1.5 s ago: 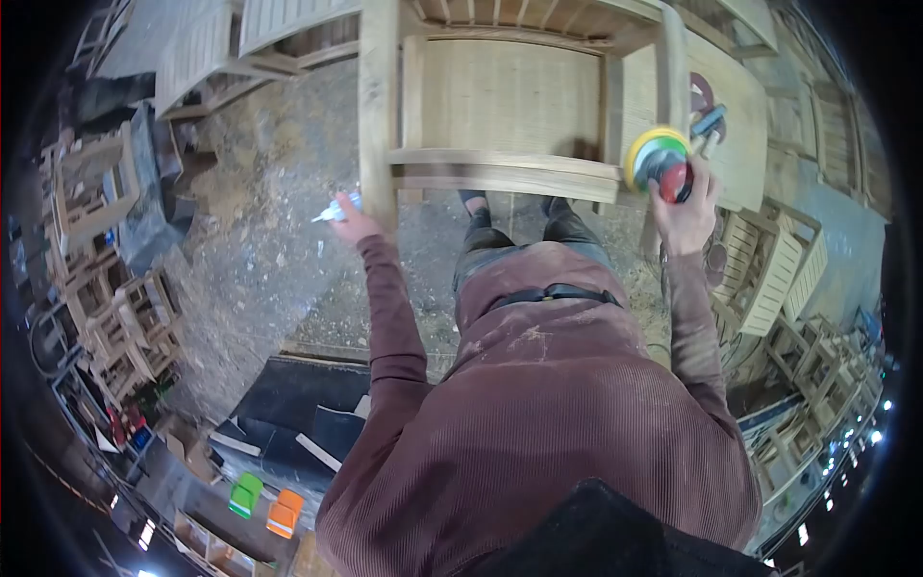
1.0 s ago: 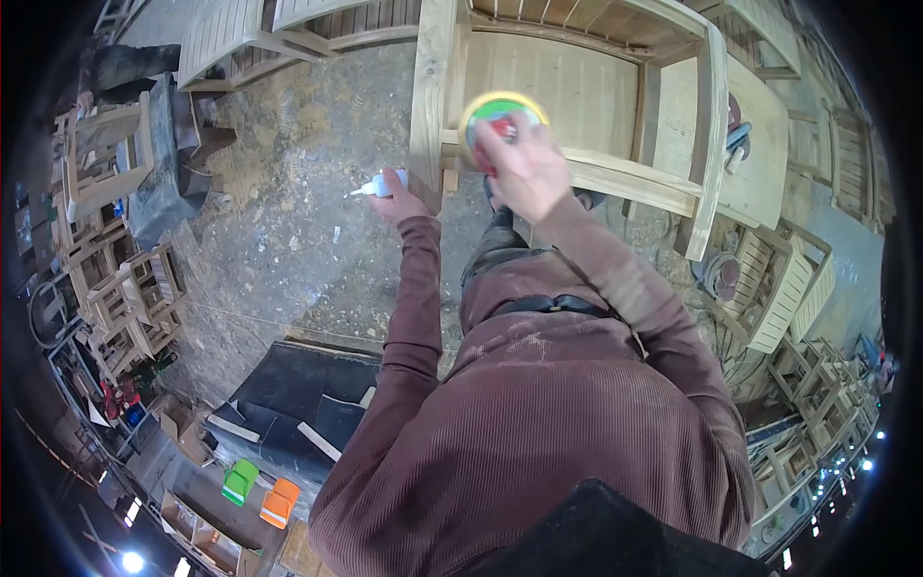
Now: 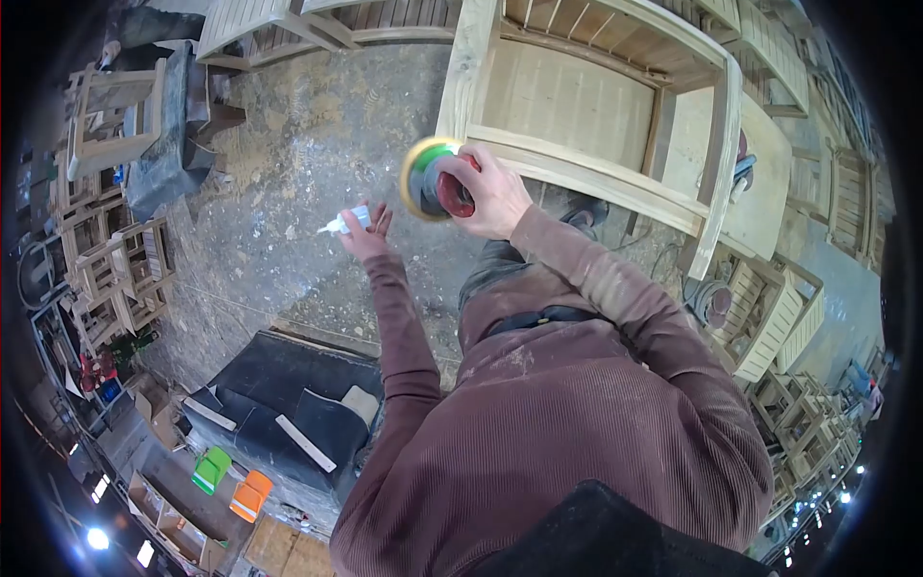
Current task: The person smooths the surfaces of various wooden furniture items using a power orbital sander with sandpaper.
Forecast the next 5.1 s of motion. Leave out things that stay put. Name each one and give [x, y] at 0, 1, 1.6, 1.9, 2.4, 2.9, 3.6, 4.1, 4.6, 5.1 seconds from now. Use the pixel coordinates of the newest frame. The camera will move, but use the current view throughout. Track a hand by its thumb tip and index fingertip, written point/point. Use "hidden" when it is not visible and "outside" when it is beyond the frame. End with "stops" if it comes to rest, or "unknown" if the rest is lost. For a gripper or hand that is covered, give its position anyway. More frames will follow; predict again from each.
orbital sander with red top and yellow-green pad: [440, 182] [708, 272] [698, 337] [661, 301] [637, 257] [655, 244] [675, 177] [675, 117] [668, 140] [775, 206]
small white glue bottle: [348, 221] [405, 158] [404, 157] [412, 157] [383, 176] [403, 162] [401, 146] [395, 145] [407, 139] [716, 107]
left hand: [342, 210]/[348, 211] [423, 144]/[407, 151] [419, 145]/[404, 150] [429, 146]/[406, 151] [391, 161]/[374, 163] [408, 147]/[399, 151] [415, 135]/[395, 147] [410, 132]/[389, 146] [421, 123]/[387, 138] [713, 127]/[712, 100]
right hand: [460, 207]/[443, 167] [696, 281]/[719, 253] [681, 347]/[702, 319] [638, 307]/[653, 284] [617, 269]/[627, 245] [666, 240]/[667, 238] [687, 184]/[699, 179] [674, 117]/[674, 115] [657, 157]/[652, 136] [766, 226]/[789, 206]

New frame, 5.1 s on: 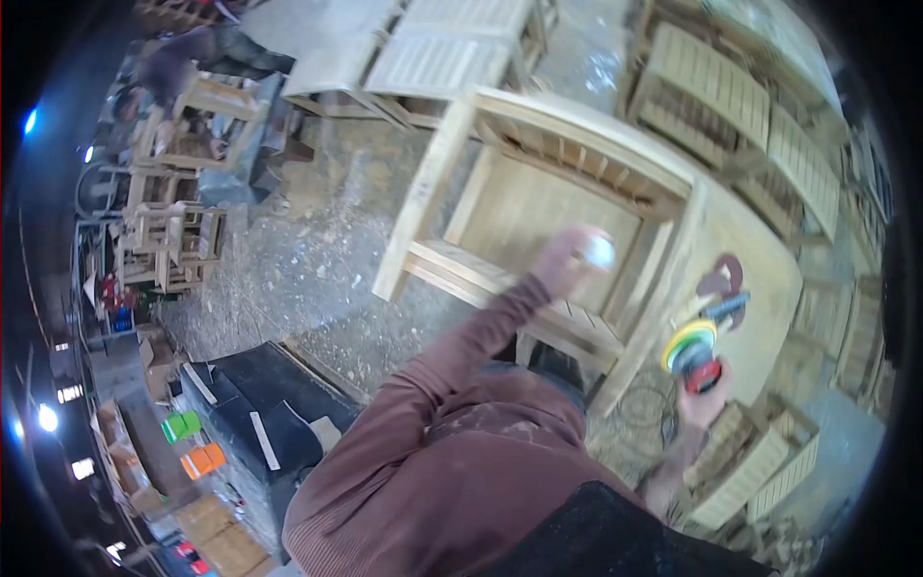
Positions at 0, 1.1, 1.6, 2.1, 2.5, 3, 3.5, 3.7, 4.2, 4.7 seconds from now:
orbital sander with red top and yellow-green pad: [694, 356] [508, 326] [513, 315] [544, 316] [593, 364] [708, 381] [736, 356] stops
small white glue bottle: [596, 251] [530, 296] [537, 290] [587, 310] [671, 355] [724, 288] [700, 285] stops
slatted wooden side table with lower shelf: [541, 231] [571, 247] [566, 257] [548, 233] [544, 227] [544, 227] [544, 227] [544, 227] [557, 223] [549, 226]
left hand: [600, 271]/[601, 242] [465, 226]/[468, 227] [450, 223]/[454, 226] [427, 178]/[427, 173] [669, 371]/[706, 346] [723, 301]/[727, 287] [697, 290]/[703, 279] [693, 273]/[699, 259] [583, 183]/[586, 158] [443, 157]/[435, 167]
right hand: [685, 377]/[720, 357] [484, 312]/[508, 267] [487, 304]/[514, 260] [539, 323]/[564, 279] [626, 376]/[659, 337] [722, 393]/[742, 392] [742, 362]/[758, 364] [744, 323]/[749, 323] [719, 210]/[692, 201] [714, 205]/[695, 198]

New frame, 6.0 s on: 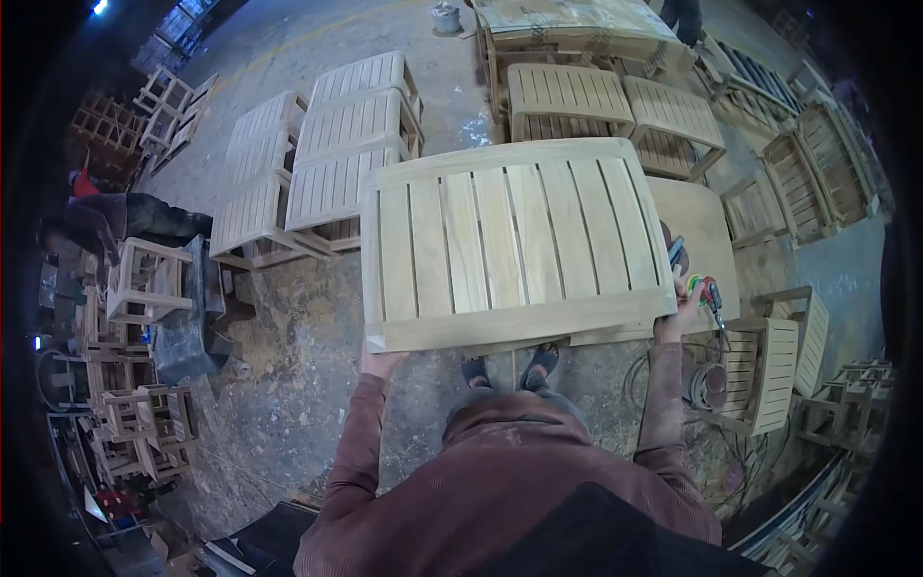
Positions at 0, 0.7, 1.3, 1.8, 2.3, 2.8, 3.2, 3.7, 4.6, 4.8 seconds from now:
orbital sander with red top and yellow-green pad: [699, 288] [699, 288] [699, 288] [699, 288] [699, 288] [699, 288] [699, 288] [712, 284] [690, 321] [680, 332]
small white glue bottle: [634, 259] [634, 259] [634, 259] [634, 259] [634, 259] [634, 259] [634, 259] [632, 261] [694, 184] [730, 154]
left hand: [409, 353]/[392, 324] [382, 454]/[410, 348] [290, 558]/[270, 507] [234, 523]/[225, 483] [148, 482]/[133, 456] [716, 222]/[713, 180] [683, 235]/[681, 219] [635, 274]/[633, 253] [705, 189]/[694, 181] [739, 171]/[729, 159]
right hand: [700, 284]/[675, 270] [575, 369]/[567, 349] [557, 381]/[559, 359] [563, 381]/[568, 357] [567, 384]/[573, 361] [644, 359]/[653, 350] [703, 301]/[709, 293] [715, 293]/[722, 277] [696, 328]/[711, 314] [687, 341]/[705, 326]

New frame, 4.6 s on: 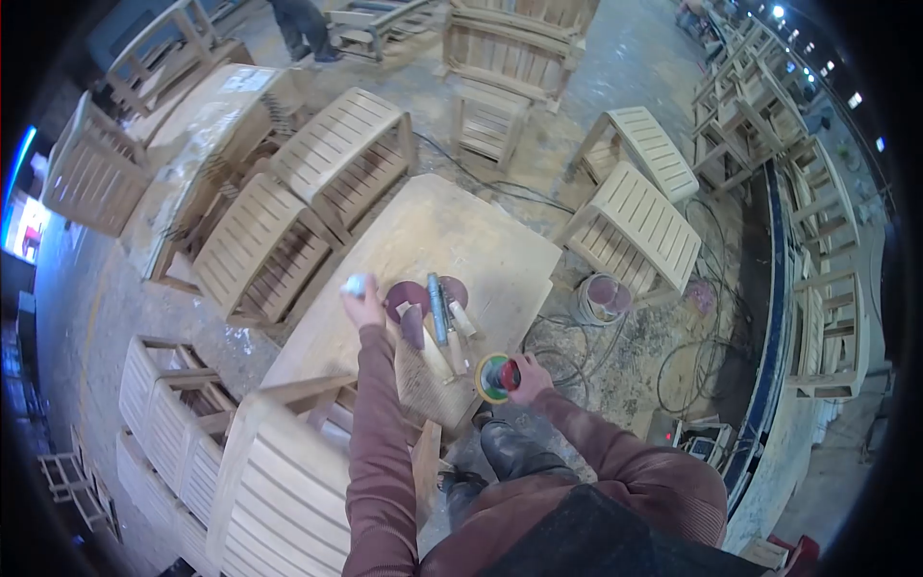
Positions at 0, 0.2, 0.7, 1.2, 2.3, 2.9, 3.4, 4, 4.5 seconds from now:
orbital sander with red top and yellow-green pad: [499, 376] [491, 424] [344, 512] [358, 551] [349, 554] [363, 564] [394, 490] [371, 540] [370, 549]
small white glue bottle: [355, 287] [315, 280] outside outside stops
left hand: [370, 276]/[355, 277] [343, 284]/[324, 277] outside outside stops
right hand: [508, 388]/[512, 356] [501, 437]/[506, 404] [346, 536]/[320, 510] [352, 568]/[333, 556] [356, 574]/[327, 560] outside/[335, 564] [386, 513]/[381, 475] [365, 563]/[351, 534] [368, 569]/[352, 543]

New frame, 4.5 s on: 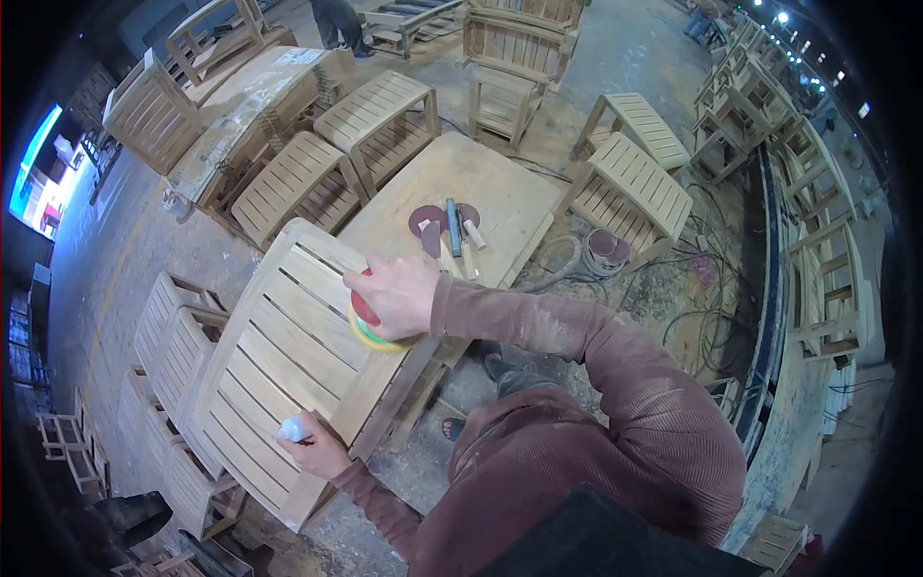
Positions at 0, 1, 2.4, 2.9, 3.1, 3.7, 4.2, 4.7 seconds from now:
orbital sander with red top and yellow-green pad: [376, 313] [362, 295] [441, 276] [435, 290] [457, 277] [371, 322] [364, 282] [354, 347]
right hand: [372, 314]/[365, 276] [354, 297]/[347, 266] [433, 272]/[433, 257] [437, 289]/[435, 255] [441, 275]/[441, 266] [368, 331]/[350, 306] [359, 292]/[352, 267] [353, 350]/[327, 320]

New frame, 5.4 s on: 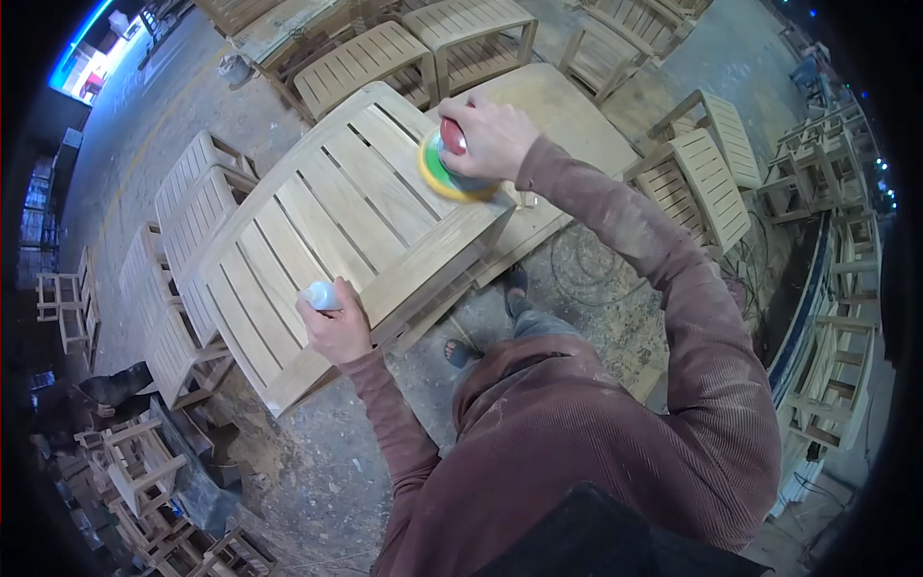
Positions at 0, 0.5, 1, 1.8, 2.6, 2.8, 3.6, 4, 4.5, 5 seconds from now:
orbital sander with red top and yellow-green pad: [456, 157] [473, 183] [511, 169] [461, 120] [586, 221] [577, 223] [566, 220] [561, 219] stops
small white glue bottle: [322, 296] [321, 294] [320, 294] [350, 255] [438, 156] [440, 162] [445, 183] stops
left hand: [339, 280]/[311, 291] [342, 278]/[314, 289] [338, 274]/[315, 288] [366, 253]/[338, 241] [448, 175]/[442, 138] [444, 180]/[445, 143] [437, 199]/[444, 171] [436, 198]/[448, 166] stops
right hand: [449, 154]/[449, 120] [474, 177]/[472, 142] [509, 155]/[513, 148] [471, 131]/[461, 92] [588, 225]/[609, 195] [579, 225]/[599, 192] unknown

